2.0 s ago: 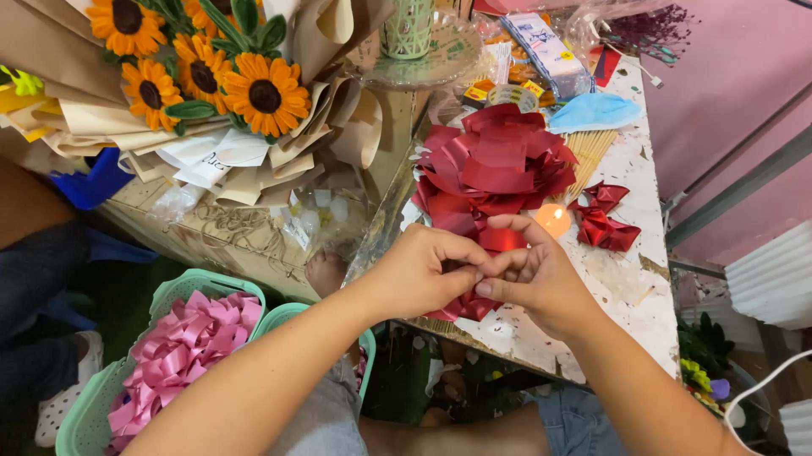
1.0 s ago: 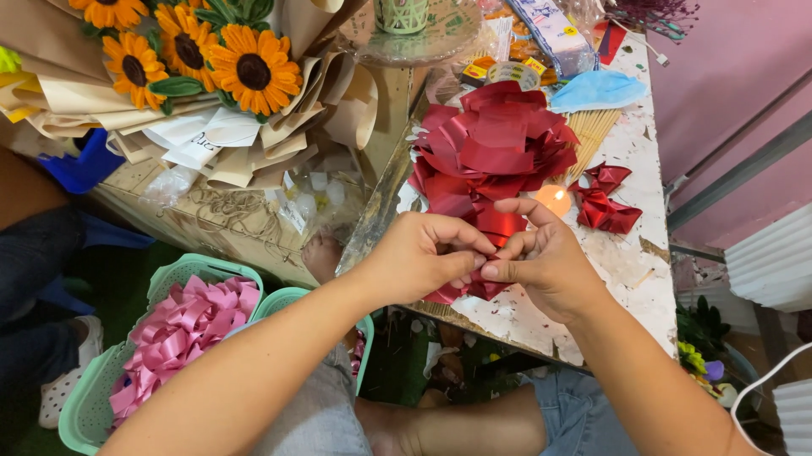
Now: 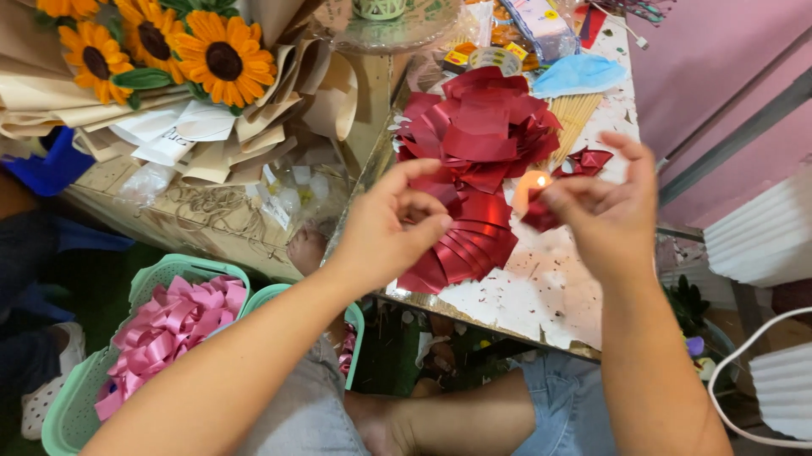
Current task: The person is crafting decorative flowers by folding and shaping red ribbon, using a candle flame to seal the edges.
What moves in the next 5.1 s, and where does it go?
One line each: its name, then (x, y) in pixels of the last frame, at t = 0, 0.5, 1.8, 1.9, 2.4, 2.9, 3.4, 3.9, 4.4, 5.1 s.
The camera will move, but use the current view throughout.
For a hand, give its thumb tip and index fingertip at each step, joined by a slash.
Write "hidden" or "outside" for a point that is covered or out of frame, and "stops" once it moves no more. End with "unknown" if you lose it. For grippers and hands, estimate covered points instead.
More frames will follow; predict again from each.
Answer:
folded red ribbon petal: (543, 212) (559, 189) (485, 241) (485, 242) (603, 182) hidden hidden hidden hidden hidden
bunch of folded red ribbon petals: (586, 165) (586, 165) (586, 165) (586, 165) (586, 165) (586, 165) (595, 175) (617, 178) (584, 188) outside
left hand: (444, 221)/(439, 164) (427, 218)/(425, 173) (478, 243)/(478, 201) (477, 247)/(478, 205) (424, 165)/(457, 115) (444, 170)/(470, 124) (426, 201)/(453, 156) (270, 278)/(247, 227) (104, 384)/(54, 360) outside
right hand: (546, 196)/(603, 135) (567, 178)/(611, 143) (495, 244)/(540, 170) (492, 246)/(537, 169) (625, 166)/(679, 144) (603, 187)/(638, 156) (560, 179)/(576, 152) (607, 169)/(613, 161) (585, 181)/(584, 166) (144, 454)/(157, 385)

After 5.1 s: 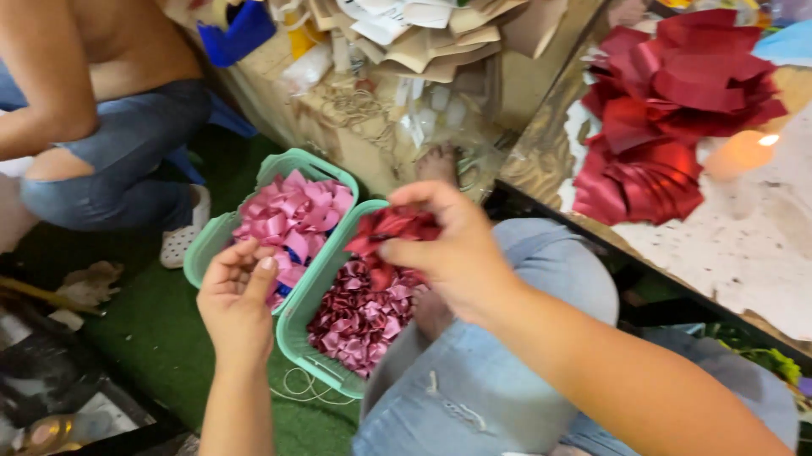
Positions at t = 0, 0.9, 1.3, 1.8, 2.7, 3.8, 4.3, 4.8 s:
left hand: (272, 260)/(256, 243) (287, 251)/(265, 242) (618, 125)/(635, 97) (687, 57)/(681, 47) (800, 77)/outside (785, 113)/(769, 14) (700, 80)/outside (690, 79)/outside
right hand: (381, 253)/(397, 203) (413, 270)/(418, 217) outside outside (808, 103)/outside outside outside outside

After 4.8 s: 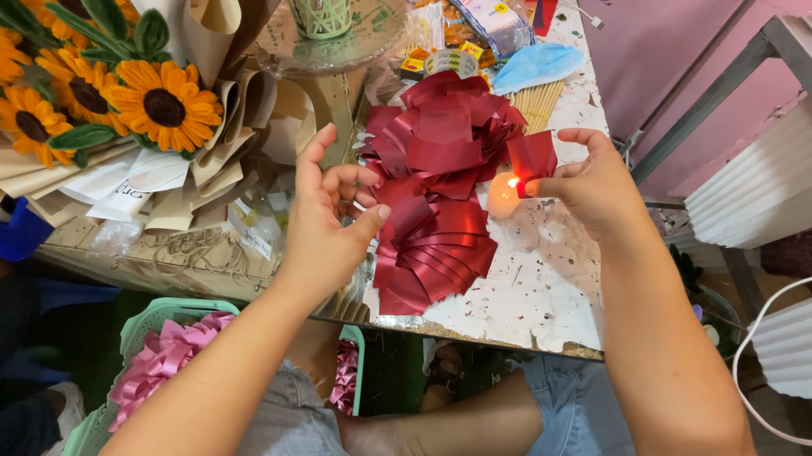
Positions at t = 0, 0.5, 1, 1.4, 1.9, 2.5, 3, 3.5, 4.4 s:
red satin ribbon piece: (532, 160) (542, 142) (472, 209) (458, 214) (448, 238) (449, 259) (453, 252) (455, 239) (456, 245)
left hand: (382, 211)/(327, 132) (390, 214)/(338, 133) (466, 247)/(448, 234) (455, 236)/(446, 180) (430, 227)/(440, 215) (448, 252)/(463, 251) (434, 252)/(451, 243) (439, 237)/(444, 193) (443, 238)/(451, 223)
right hand: (529, 197)/(558, 140) (530, 176)/(571, 122) (471, 243)/(489, 155) (462, 254)/(472, 169) (476, 211)/(457, 178) (453, 266)/(461, 193) (461, 259)/(465, 193) (464, 231)/(482, 166) (460, 246)/(474, 186)

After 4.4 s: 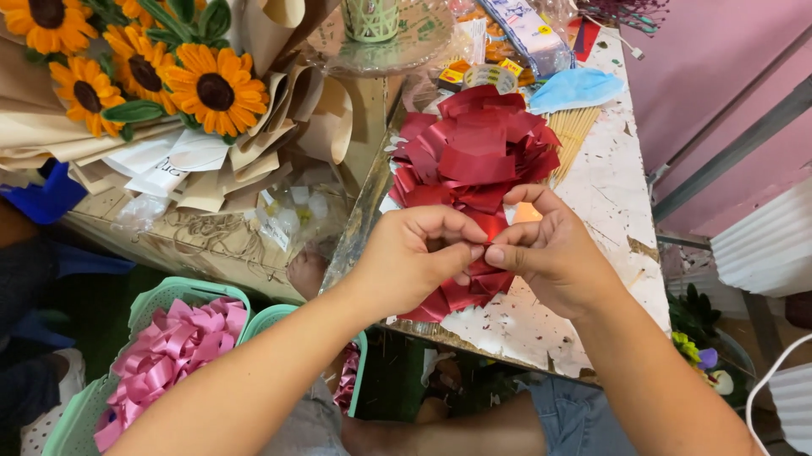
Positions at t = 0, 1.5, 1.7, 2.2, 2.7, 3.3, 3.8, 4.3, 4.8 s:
red satin ribbon piece: (486, 257) (558, 219) (557, 216) (559, 220) (535, 243) (572, 261) (573, 329) stops
red satin ribbon piece: hidden hidden hidden hidden hidden (439, 226) (439, 222) (531, 239) (534, 206)
left hand: (474, 249)/(483, 234) (444, 234)/(452, 195) (444, 236)/(454, 197) (442, 241)/(454, 201) (473, 239)/(475, 210) (434, 215)/(441, 195) (439, 236)/(435, 195) (495, 251)/(491, 244) (463, 258)/(500, 239)
right hand: (489, 259)/(508, 201) (562, 201)/(599, 170) (563, 197)/(600, 167) (562, 205)/(597, 167) (542, 220)/(594, 181) (570, 238)/(594, 192) (555, 251)/(570, 223) (503, 229)/(490, 215) (512, 233)/(518, 171)

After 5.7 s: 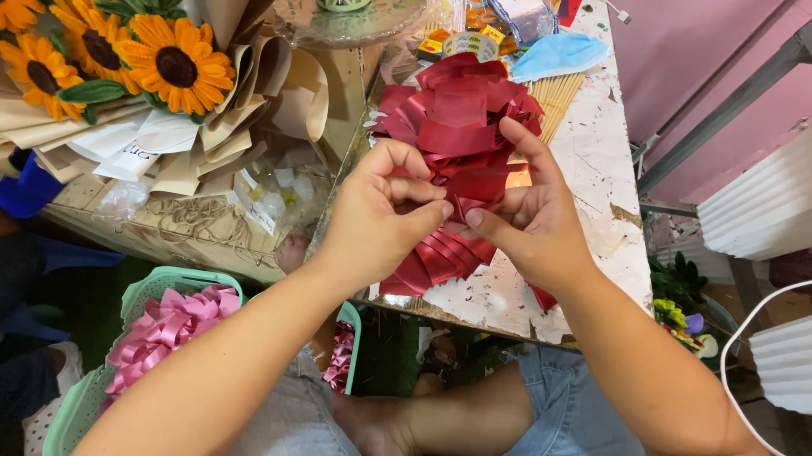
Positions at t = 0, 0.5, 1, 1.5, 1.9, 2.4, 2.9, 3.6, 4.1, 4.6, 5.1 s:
red satin ribbon piece: (480, 189) (497, 196) (496, 179) (508, 190) (495, 196) (502, 188) (574, 133) (557, 146) (584, 119) (490, 205) (456, 216)
left hand: (444, 207)/(423, 179) (458, 218)/(457, 178) (457, 225)/(466, 181) (465, 216)/(457, 218) (457, 217)/(441, 198) (461, 213)/(440, 169) (414, 188)/(384, 121) (415, 192)/(391, 128) (423, 192)/(418, 153) (458, 221)/(459, 233) (439, 196)/(443, 190)
right hand: (469, 214)/(505, 125) (476, 215)/(505, 127) (485, 213)/(507, 128) (482, 217)/(510, 125) (472, 221)/(525, 112) (475, 216)/(513, 122) (546, 163)/(595, 117) (539, 182)/(578, 129) (551, 154)/(616, 92) (469, 238)/(498, 141) (461, 257)/(463, 164)

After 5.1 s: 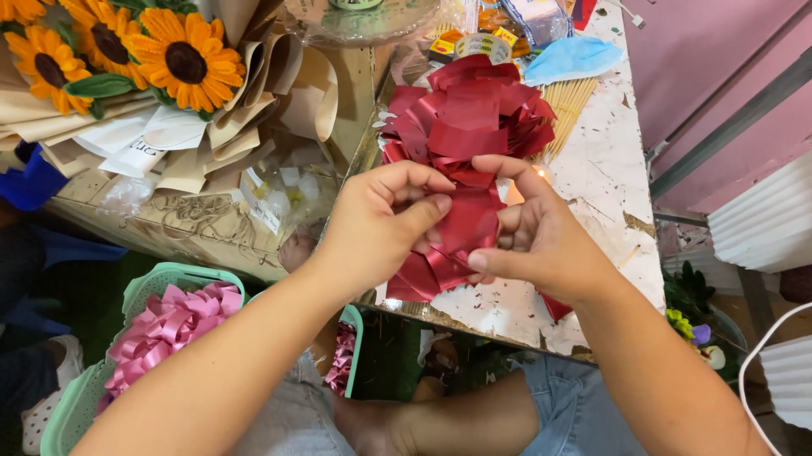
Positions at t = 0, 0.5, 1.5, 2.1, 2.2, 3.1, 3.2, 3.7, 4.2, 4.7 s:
red satin ribbon piece: (467, 222) (460, 245) (472, 258) (579, 182) (585, 180) (552, 191) (552, 194) (522, 243) (553, 256) (568, 273)
left hand: (449, 201)/(453, 195) (450, 224)/(473, 217) (461, 241)/(469, 230) (442, 215)/(442, 172) (437, 213)/(439, 172) (434, 214)/(438, 175) (434, 215)/(438, 175) (470, 232)/(468, 203) (410, 170)/(411, 145) (425, 204)/(433, 187)
right hand: (470, 265)/(475, 169) (468, 245)/(479, 171) (482, 238)/(488, 152) (589, 152)/(657, 88) (591, 154)/(651, 96) (559, 166)/(600, 115) (557, 170)/(596, 117) (525, 214)/(566, 130) (542, 228)/(540, 166) (546, 209)/(580, 225)

